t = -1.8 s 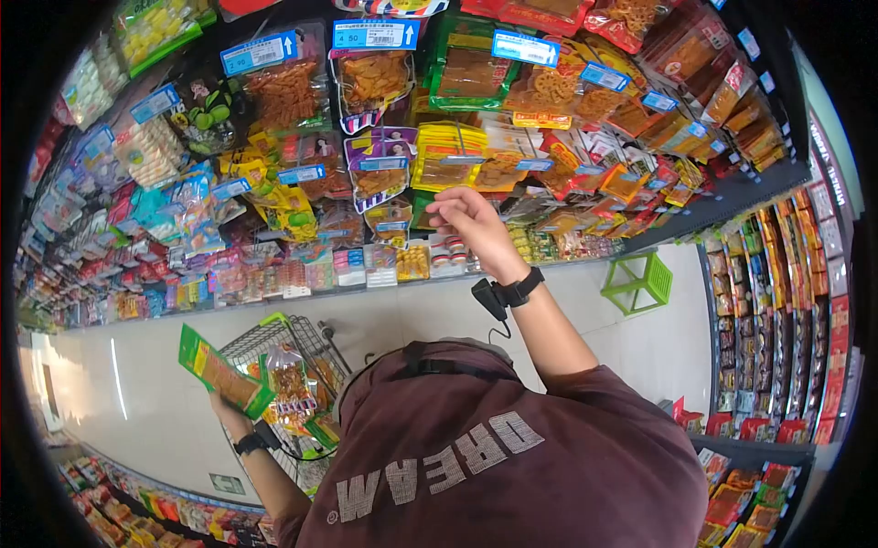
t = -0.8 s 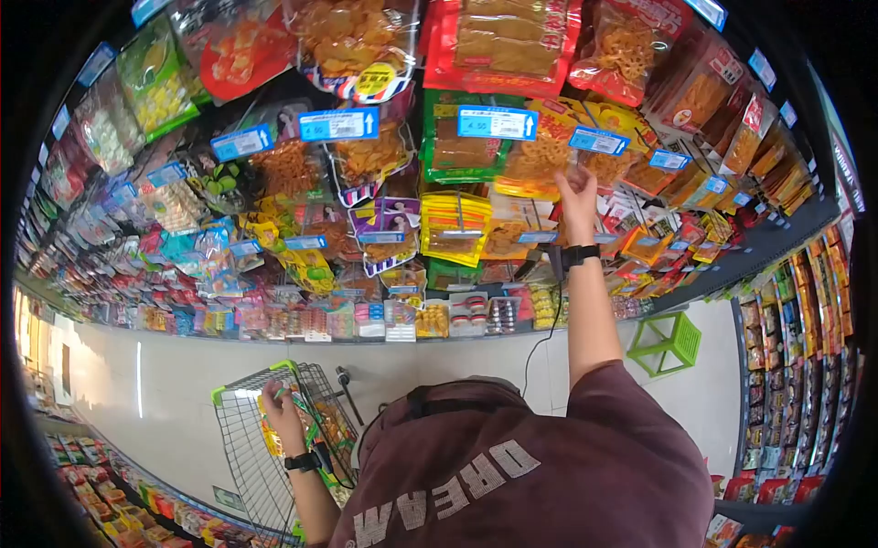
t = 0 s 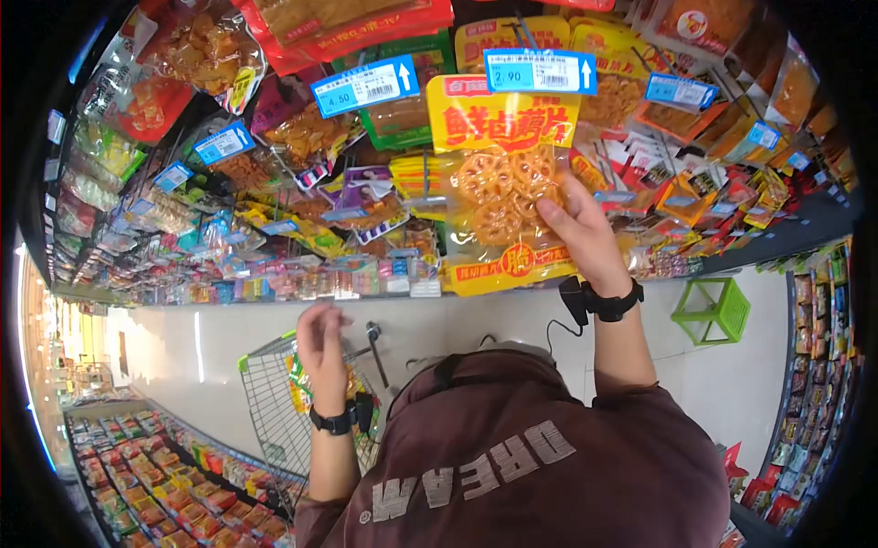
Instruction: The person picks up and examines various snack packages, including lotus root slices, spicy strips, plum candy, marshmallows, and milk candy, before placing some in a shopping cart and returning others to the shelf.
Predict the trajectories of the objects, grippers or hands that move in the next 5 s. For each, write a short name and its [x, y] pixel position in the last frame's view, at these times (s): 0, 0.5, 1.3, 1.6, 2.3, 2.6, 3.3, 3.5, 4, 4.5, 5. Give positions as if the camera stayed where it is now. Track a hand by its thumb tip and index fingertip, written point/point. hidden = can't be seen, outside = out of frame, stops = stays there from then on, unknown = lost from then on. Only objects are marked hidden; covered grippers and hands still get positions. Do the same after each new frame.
green-edged flat snack packet: [302, 379] [302, 379] [302, 379] [302, 379] [302, 379] [302, 379] [302, 379] [302, 379] [276, 389] stops
yellow lotus root slices packet: [503, 185] [433, 262] [392, 245] [390, 294] [309, 284] [295, 310] [241, 373] [257, 386] [270, 411] stops
clear packet of spicy strips: [241, 167] [241, 167] [241, 167] [241, 167] [241, 167] [241, 167] [241, 167] [241, 167] [241, 167] [235, 160] [220, 201]
left hand: [336, 320]/[330, 303] [432, 274]/[433, 256] [419, 335]/[383, 264] [372, 318]/[363, 296] [287, 364]/[289, 324] [231, 351]/[223, 327] [219, 395]/[216, 386] [234, 406]/[233, 400] [288, 403]/[287, 403] [280, 404]/[270, 402] [250, 388]/[248, 382]
right hand: [542, 201]/[533, 173] [475, 286]/[470, 256] [403, 317]/[384, 260] [403, 297]/[387, 286] [290, 360]/[287, 311] [270, 331]/[272, 312] [256, 326]/[257, 314] [243, 318]/[244, 307] [259, 223]/[275, 192] [239, 198]/[252, 183] [221, 209]/[229, 217]

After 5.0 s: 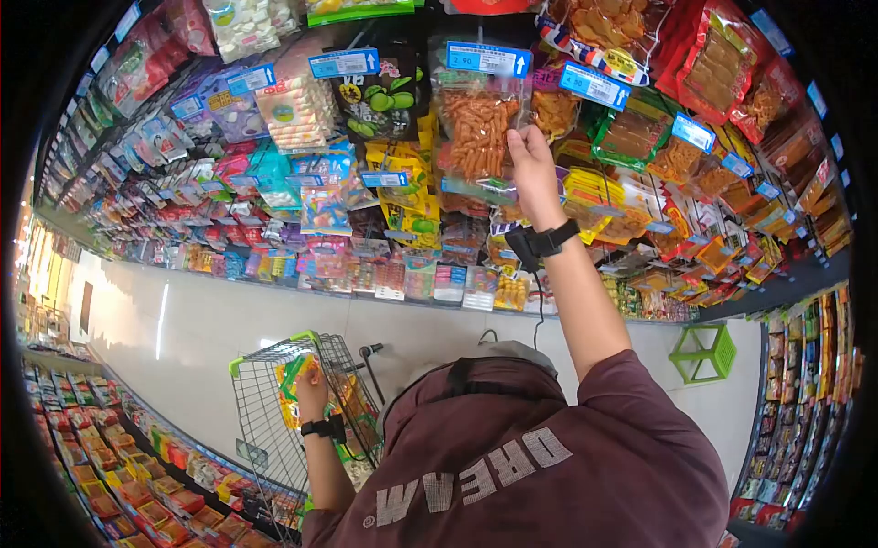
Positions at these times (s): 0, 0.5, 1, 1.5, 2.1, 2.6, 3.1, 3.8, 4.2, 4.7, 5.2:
clear packet of spicy strips: [479, 123] [445, 236] [477, 217] [535, 215] [542, 218] [479, 192] [357, 252] [225, 356] [284, 381] [260, 346] [260, 346]
black plum candy bag: [380, 99] [380, 99] [380, 99] [380, 99] [380, 99] [380, 99] [380, 99] [380, 99] [380, 99] [365, 108] [364, 120]
wire shopping cart with green trim: [299, 422] [299, 422] [299, 422] [299, 422] [299, 422] [299, 422] [299, 422] [299, 422] [299, 422] [280, 397] [272, 383]
left hand: [321, 375]/[316, 368] [431, 278]/[423, 248] [472, 260]/[453, 239] [501, 266]/[459, 233] [514, 277]/[500, 262] [460, 268]/[443, 248] [379, 294]/[379, 256] [244, 378]/[241, 362] [284, 390]/[283, 394] [326, 357]/[319, 349] [307, 339]/[305, 332]
right hand: [512, 132]/[511, 145] [496, 224]/[492, 234] [525, 250]/[545, 212] [538, 231]/[519, 224] [532, 243]/[515, 240] [491, 260]/[487, 215] [416, 250]/[408, 242] [396, 149]/[415, 127] [385, 116]/[417, 99] [361, 119]/[370, 108] [378, 117]/[379, 110]

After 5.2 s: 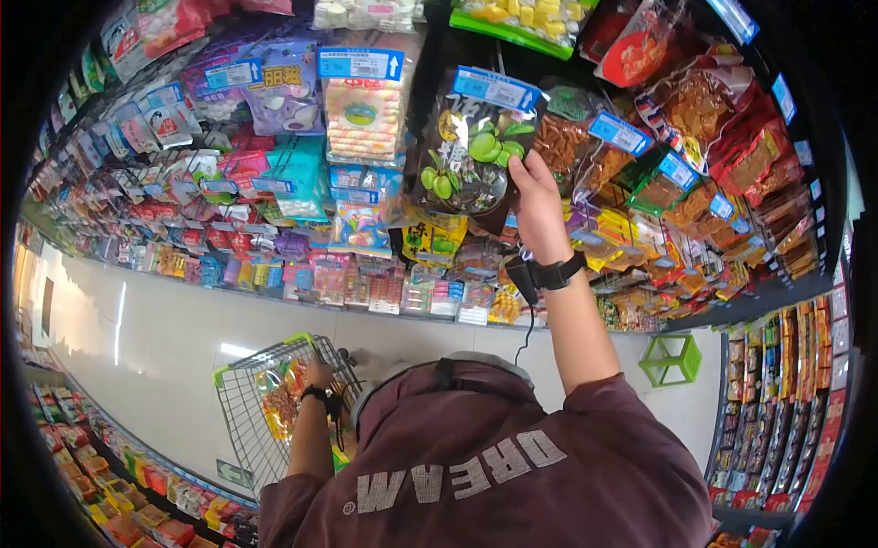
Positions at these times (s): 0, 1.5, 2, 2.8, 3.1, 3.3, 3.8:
black plum candy bag: [476, 151] [504, 292] [557, 317] [576, 281] [538, 290] [462, 304] [214, 343]
wire shopping cart with green trim: [285, 414] [246, 398] stops
left hand: [325, 365]/[320, 357] [528, 329]/[515, 306] [547, 364]/[523, 344] [594, 353]/[587, 321] [542, 343]/[517, 318] [465, 350]/[450, 329] [224, 371]/[213, 362]
right hand: [513, 159]/[503, 146] [550, 314]/[541, 275] [579, 327]/[561, 318] [585, 337]/[567, 311] [562, 316]/[547, 299] [509, 329]/[500, 317] [515, 232]/[512, 219]

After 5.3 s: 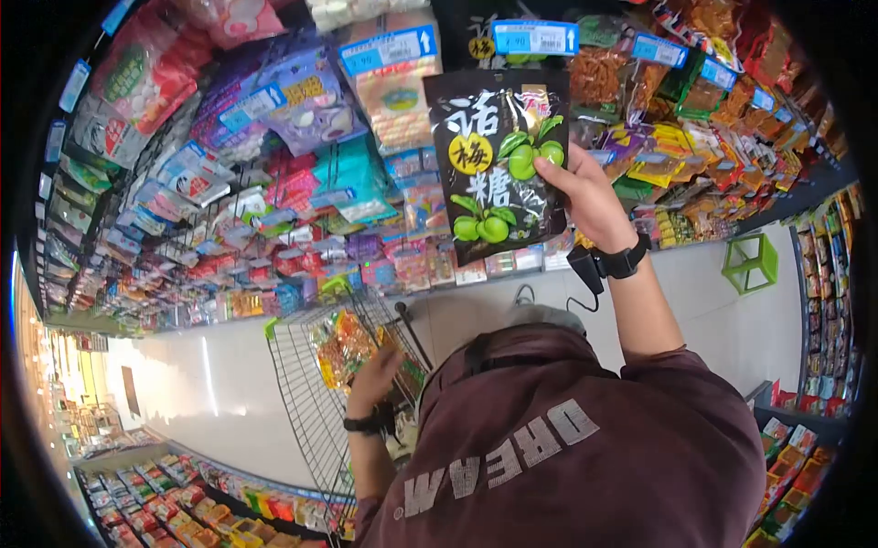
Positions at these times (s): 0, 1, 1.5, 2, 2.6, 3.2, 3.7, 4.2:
black plum candy bag: [499, 164] [457, 226] [467, 221] [455, 210] [523, 220] [515, 217] [356, 292] [294, 350]
left hand: [399, 358]/[395, 352] [504, 302]/[491, 262] [500, 271]/[482, 247] [516, 253]/[501, 244] [599, 250]/[572, 229] [570, 270]/[553, 259] [394, 330]/[363, 321] [301, 370]/[293, 370]
right hand: [540, 159]/[527, 143] [489, 289]/[493, 240] [518, 247]/[502, 232] [578, 239]/[574, 197] [612, 216]/[583, 214] [581, 262]/[563, 239] [500, 177]/[493, 165] [424, 119]/[439, 97]

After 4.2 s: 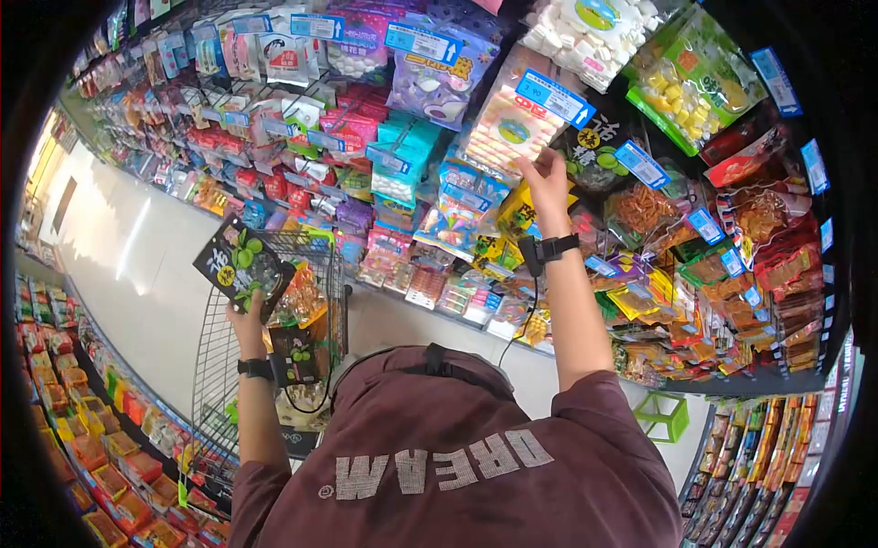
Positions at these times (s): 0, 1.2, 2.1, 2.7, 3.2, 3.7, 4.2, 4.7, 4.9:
black plum candy bag: [244, 267] [266, 274] stops
clear bag of twisted marshmallows: [512, 130] [486, 182] [468, 279] [503, 286] [530, 325] [465, 300] [453, 307] [269, 250] [248, 269]
left hand: [257, 291]/[246, 286] [351, 263]/[354, 249] [455, 294]/[456, 268] [522, 344]/[518, 314] [532, 356]/[523, 328] [490, 356]/[479, 339] [462, 342]/[457, 310] [254, 266]/[256, 250] [234, 278]/[233, 271]
right hand: [518, 159]/[537, 150] [509, 184]/[504, 178] [496, 286]/[489, 268] [551, 342]/[573, 305] [572, 345]/[560, 329] [525, 349]/[534, 312] [490, 321]/[478, 304] [527, 180]/[546, 167] [531, 147]/[554, 139]

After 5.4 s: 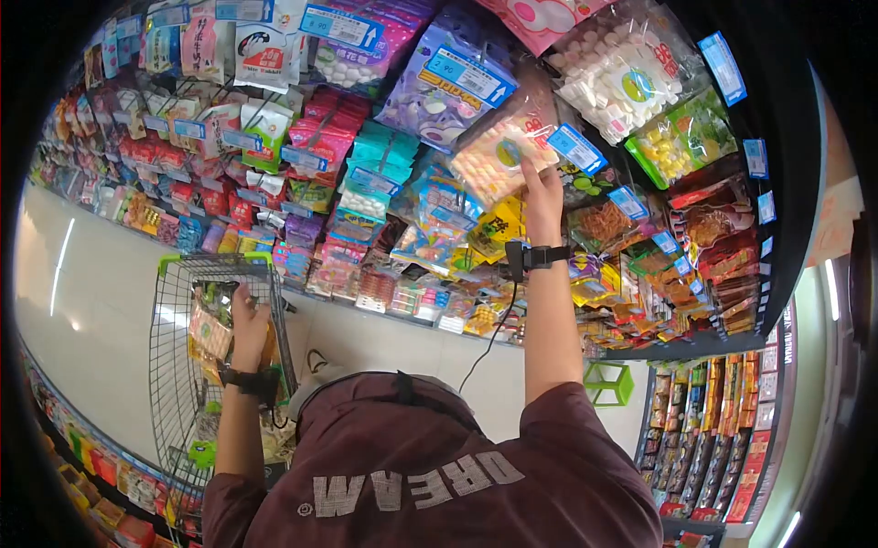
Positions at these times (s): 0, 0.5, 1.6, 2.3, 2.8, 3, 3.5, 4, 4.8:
clear bag of twisted marshmallows: [505, 152] [433, 257] [474, 264] [495, 264] [467, 291] [440, 286] [198, 291] [204, 312] [204, 312]
clear bag of twisted marshmallows: hidden [514, 148] [514, 148] [514, 148] [514, 148] [514, 148] [514, 148] [507, 139] [456, 232]
left hand: [262, 304]/[245, 284] [389, 296]/[398, 265] [494, 311]/[481, 283] [539, 335]/[545, 305] [511, 318]/[502, 301] [477, 306]/[466, 291] [207, 319]/[195, 308] [168, 321]/[155, 323] [397, 252]/[401, 221]
right hand: [526, 161]/[530, 153] [461, 250]/[450, 238] [524, 289]/[505, 273] [555, 298]/[540, 272] [541, 294]/[525, 280] [530, 298]/[519, 281] [540, 203]/[545, 184] [520, 154]/[532, 143] [470, 233]/[473, 211]

